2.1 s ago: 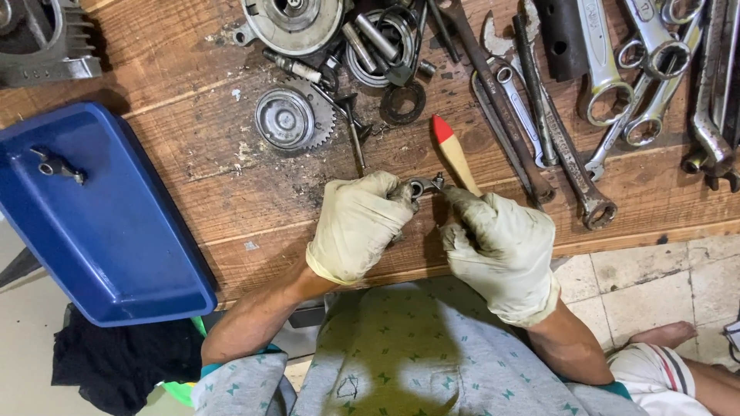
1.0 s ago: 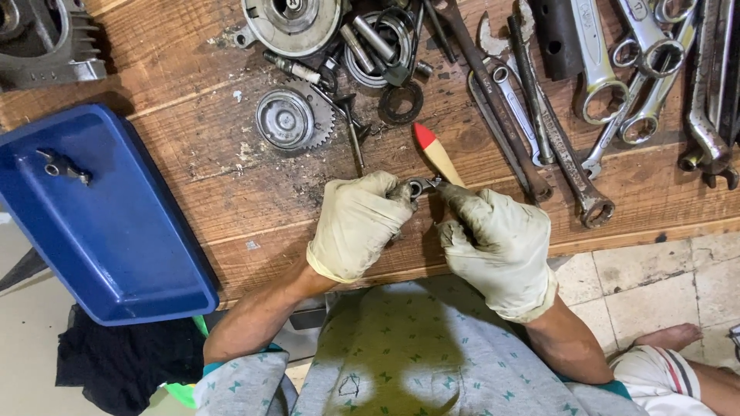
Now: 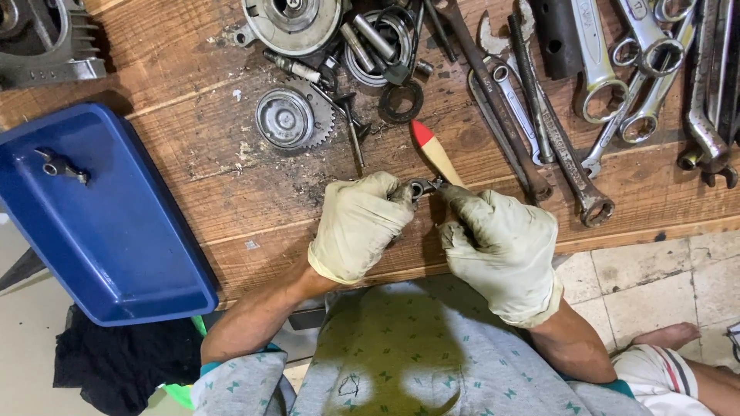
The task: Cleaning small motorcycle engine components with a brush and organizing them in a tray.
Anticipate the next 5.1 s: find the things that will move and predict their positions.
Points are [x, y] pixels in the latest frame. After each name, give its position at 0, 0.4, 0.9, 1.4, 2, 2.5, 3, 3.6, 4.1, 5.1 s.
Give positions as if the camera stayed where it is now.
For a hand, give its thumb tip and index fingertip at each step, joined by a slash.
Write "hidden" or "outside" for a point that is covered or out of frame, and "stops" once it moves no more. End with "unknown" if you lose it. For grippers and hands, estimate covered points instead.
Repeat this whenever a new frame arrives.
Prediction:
metal rocker arm: [422, 187] [422, 187] [422, 188] [421, 187] [413, 185] [391, 178] [394, 180] [388, 174] [379, 190] [377, 188]
wooden brush with red tip: [441, 159] [441, 159] [441, 159] [441, 159] [441, 159] [465, 183] [497, 254] [519, 262] [512, 286] [496, 263]
thin metal pick: hidden hidden hidden hidden [470, 166] [427, 347] stops
left hand: [411, 200]/[404, 211] [412, 199]/[403, 212] [405, 201]/[398, 212] [408, 202]/[402, 210] [390, 188]/[395, 200] [371, 189]/[371, 183] [383, 195]/[383, 191] [371, 182]/[368, 176] [370, 202]/[363, 193] [357, 203]/[354, 194]
right hand: [458, 224]/[446, 202] [454, 225]/[446, 204] [457, 228]/[445, 206] [456, 228]/[446, 209] [478, 158]/[485, 127] [470, 214]/[475, 191] [452, 226]/[467, 206] [450, 243]/[458, 213] [446, 282]/[451, 243] [447, 282]/[445, 231]

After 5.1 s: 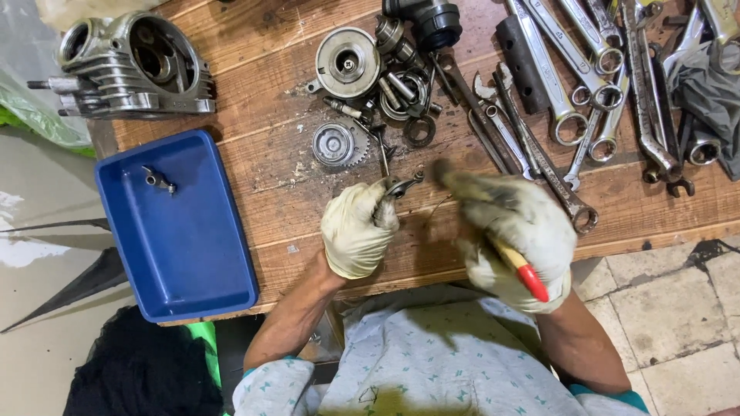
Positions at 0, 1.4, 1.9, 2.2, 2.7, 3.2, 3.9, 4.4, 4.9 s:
metal rocker arm: [401, 186] [394, 174] [397, 171] [394, 175] [401, 181] [418, 189] [429, 174] [415, 183] [404, 166]
wooden brush with red tip: [495, 237] [452, 234] [478, 233] [473, 239] [491, 223] [484, 196] [469, 190] [467, 200] [539, 209]
left hand: [385, 198]/[383, 190] [381, 183]/[386, 180] [386, 183]/[391, 178] [386, 176]/[393, 180] [388, 184]/[389, 179] [400, 200]/[398, 187] [429, 197]/[420, 164] [439, 200]/[429, 181] [407, 184]/[413, 190]
right hand: [457, 263]/[454, 219] [444, 256]/[442, 241] [442, 242]/[442, 227] [445, 229]/[447, 212] [443, 207]/[451, 187] [442, 192]/[457, 169] [440, 194]/[447, 181] [421, 209]/[439, 187] [513, 212]/[529, 178]

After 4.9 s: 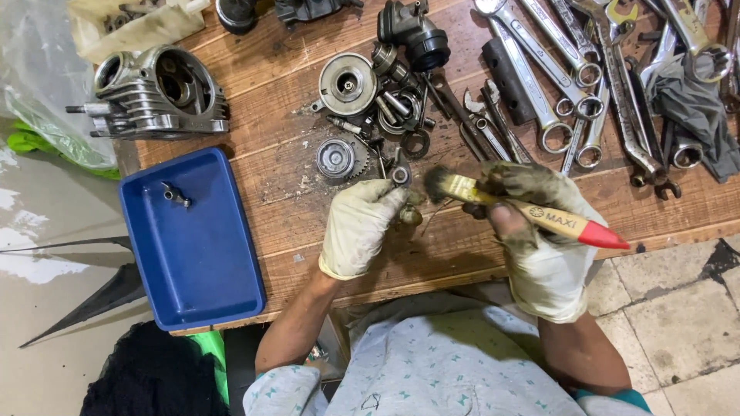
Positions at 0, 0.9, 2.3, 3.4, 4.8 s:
metal rocker arm: [400, 174] [409, 193] [441, 215] [259, 230] [209, 188]
wooden brush with red tip: [523, 209] [485, 235] [488, 196] [299, 227] [440, 224]
left hand: [403, 191]/[409, 198] [385, 222]/[396, 217] [424, 233]/[436, 231] [239, 252]/[243, 236] [177, 193]/[179, 202]
right hand: [496, 210]/[510, 180] [459, 244]/[445, 217] [448, 208]/[452, 179] [273, 248]/[276, 230] [408, 241]/[402, 221]

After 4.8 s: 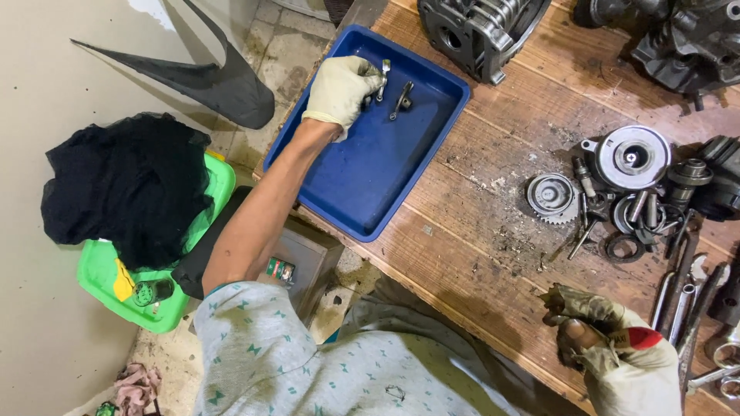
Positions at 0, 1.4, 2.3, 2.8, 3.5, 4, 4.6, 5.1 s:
metal rocker arm: [401, 101] [401, 101] [385, 79] [376, 85] stops
metal rocker arm: [383, 80] [367, 77] stops
wooden brush with red tip: [619, 341] [623, 357] [622, 365] [713, 415] [670, 401] [622, 360] [672, 318] [666, 323]
engine valve with dark head: [583, 238] [583, 238] [583, 238] [583, 238] [583, 238] [583, 233] [560, 262] [548, 297]
smaller engine valve: hidden hidden hidden hidden [614, 219] [614, 219] [597, 224] [561, 223]
left hand: [379, 81]/[374, 89] [361, 89]/[361, 70] [374, 84]/[376, 85] [368, 97]/[366, 93] [557, 250]/[563, 229] [583, 251]/[576, 223] [552, 281]/[568, 237] [557, 308]/[563, 274]
right hand: [567, 323]/[568, 300] [575, 332]/[574, 310] [577, 340]/[577, 320] [686, 401]/[671, 357] [683, 410]/[674, 385] [601, 341]/[615, 335] [648, 361]/[640, 322] [614, 334]/[600, 314]

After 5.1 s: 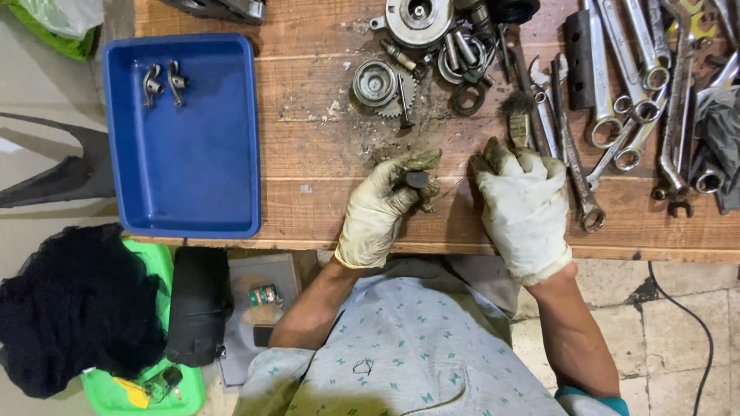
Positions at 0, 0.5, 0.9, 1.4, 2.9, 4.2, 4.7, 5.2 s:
thin metal pick: [460, 163] [458, 164] [482, 176] [538, 215] [497, 233] [494, 238] [494, 234] [498, 239]
engine valve with dark head: [416, 180] [409, 193] [425, 199] [449, 198] [447, 201] [442, 205] stops
left hand: [427, 185]/[419, 152] [415, 187]/[408, 163] [448, 197]/[438, 170] [469, 198]/[464, 174] [449, 196]/[450, 185] stops
right hand: [494, 176]/[474, 166] [488, 165]/[484, 161] [505, 181]/[501, 162] [498, 219]/[517, 204] [467, 221]/[469, 219] [470, 212]/[468, 219] [466, 215]/[468, 223] [468, 206]/[466, 214]

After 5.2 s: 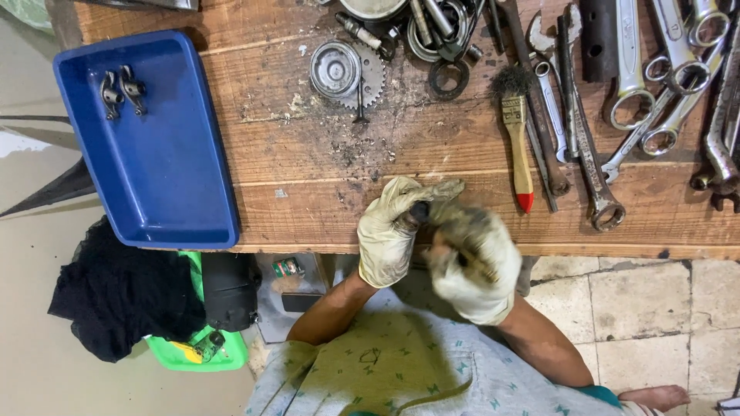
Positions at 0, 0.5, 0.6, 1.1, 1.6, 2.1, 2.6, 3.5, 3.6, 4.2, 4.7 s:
thin metal pick: [476, 259] [482, 248] [474, 256] [480, 254] [476, 264] [468, 271] [479, 240] [475, 250] [466, 266] [464, 268] [470, 259]
left hand: [430, 204]/[433, 189] [426, 205]/[433, 192] [427, 206]/[433, 192] [421, 208]/[430, 192] [416, 209]/[429, 194] [415, 208]/[426, 191] [420, 202]/[424, 180] [426, 219]/[424, 196] [430, 218]/[427, 196] stops
right hand: [443, 221]/[441, 231] [448, 220]/[442, 232] [452, 220]/[443, 232] [452, 231]/[442, 242] [450, 234]/[439, 247] [447, 247]/[444, 255] [463, 220]/[469, 217] [444, 241]/[440, 245] [443, 238]/[440, 243] [432, 245]/[446, 251] [451, 224]/[443, 231]

